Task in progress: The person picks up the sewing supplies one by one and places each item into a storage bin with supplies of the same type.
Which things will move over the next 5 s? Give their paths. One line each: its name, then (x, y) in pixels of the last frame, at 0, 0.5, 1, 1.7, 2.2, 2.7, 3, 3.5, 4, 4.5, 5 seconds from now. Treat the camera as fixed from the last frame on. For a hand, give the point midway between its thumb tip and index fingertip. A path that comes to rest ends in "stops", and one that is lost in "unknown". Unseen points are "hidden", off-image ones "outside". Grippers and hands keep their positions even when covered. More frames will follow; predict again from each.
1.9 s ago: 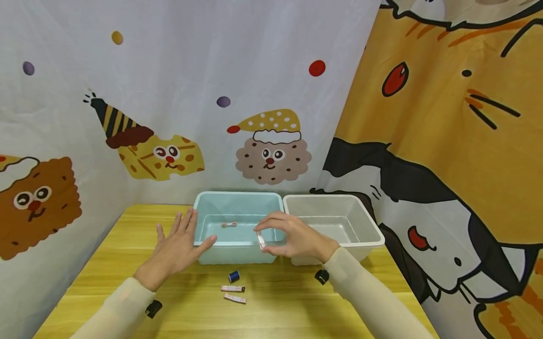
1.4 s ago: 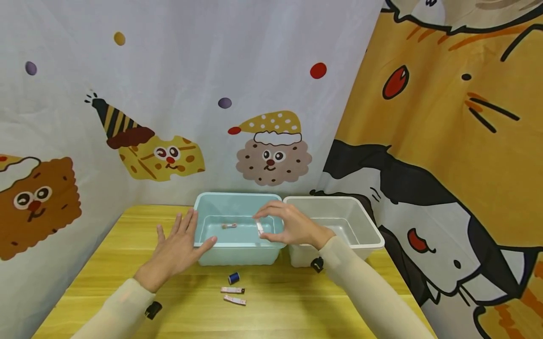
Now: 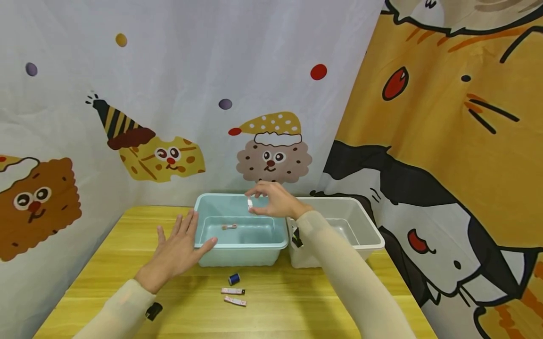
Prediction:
small white sewing supply pack: (249, 202) (247, 201) (248, 201) (243, 230) stops
right hand: (248, 205) (246, 203) (246, 202) (245, 203) (246, 203) (248, 207) (249, 213) (251, 225) (252, 240) (249, 257) (246, 275)

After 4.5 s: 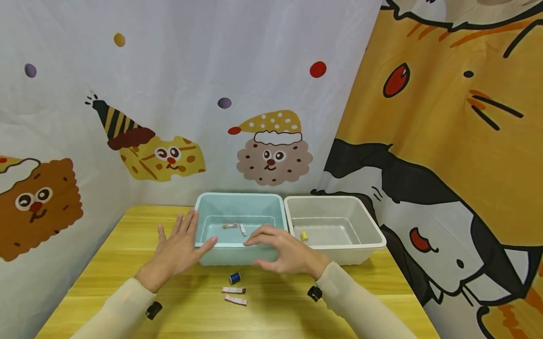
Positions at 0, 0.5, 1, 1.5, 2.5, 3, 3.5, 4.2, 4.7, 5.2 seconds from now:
pink and white needle tube: (236, 300) (236, 300) (236, 300) (236, 300) (237, 301) (236, 301) (238, 300) (240, 292) (240, 284) (242, 273)
right hand: (249, 257) (246, 274) (243, 289) (241, 300) (241, 303) (241, 303) (242, 301) (244, 294) (246, 286) (250, 275)

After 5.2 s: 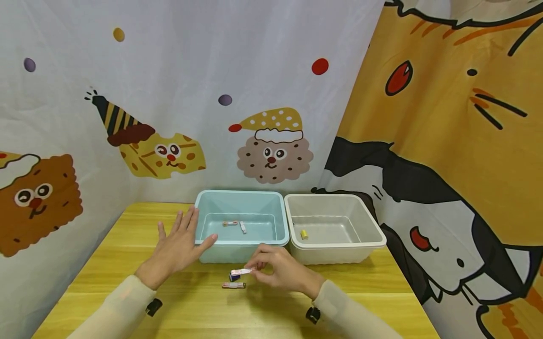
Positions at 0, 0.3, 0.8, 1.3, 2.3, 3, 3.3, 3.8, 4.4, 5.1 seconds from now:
pink and white needle tube: (242, 271) (243, 265) (246, 247) (247, 231) (247, 206) (247, 194) (249, 193) (251, 193) (250, 227) (250, 227)
right hand: (250, 273) (250, 266) (253, 250) (254, 234) (253, 207) (253, 196) (254, 194) (254, 194) (253, 196) (253, 199)

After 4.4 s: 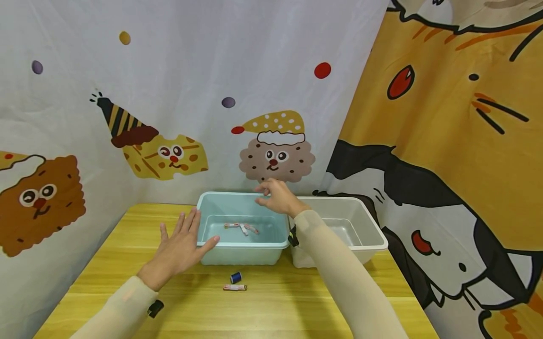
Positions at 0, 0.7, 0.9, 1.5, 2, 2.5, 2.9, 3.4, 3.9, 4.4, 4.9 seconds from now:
right hand: (255, 197) (255, 201) (256, 203) (256, 215) (256, 230) (254, 245) (251, 259) (245, 276) (242, 289) (240, 293) (237, 294)

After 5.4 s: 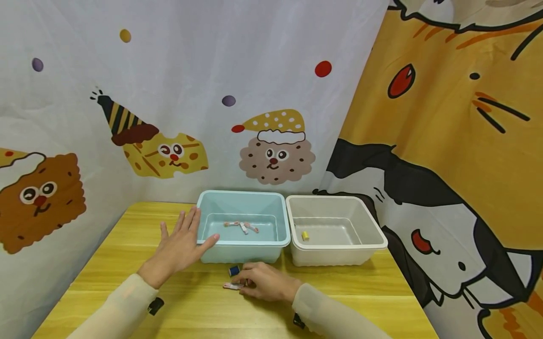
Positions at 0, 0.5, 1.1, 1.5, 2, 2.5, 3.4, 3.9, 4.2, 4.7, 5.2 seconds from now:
pink and white needle tube with dark end: (234, 286) (234, 288) (235, 286) (236, 283) (236, 280) (237, 276) (244, 254) (249, 243) (253, 231) (255, 216) (257, 204)
right hand: (236, 289) (237, 290) (239, 288) (239, 286) (241, 283) (241, 280) (251, 259) (255, 247) (258, 236) (261, 220) (262, 208)

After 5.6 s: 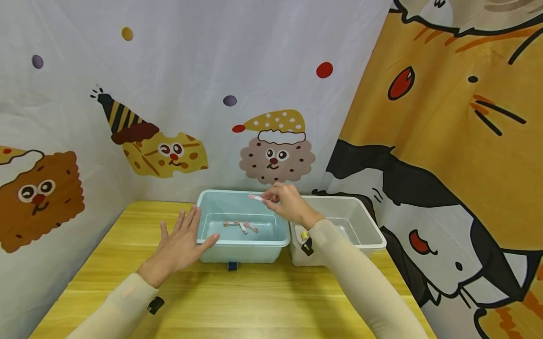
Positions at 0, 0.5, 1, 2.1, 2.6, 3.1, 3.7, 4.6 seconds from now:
pink and white needle tube with dark end: (258, 198) (260, 193) (262, 192) (261, 230) (261, 230) (261, 230) (261, 230) hidden
right hand: (262, 201) (265, 196) (266, 195) (264, 197) (262, 201) (260, 210) (259, 225) (249, 249)

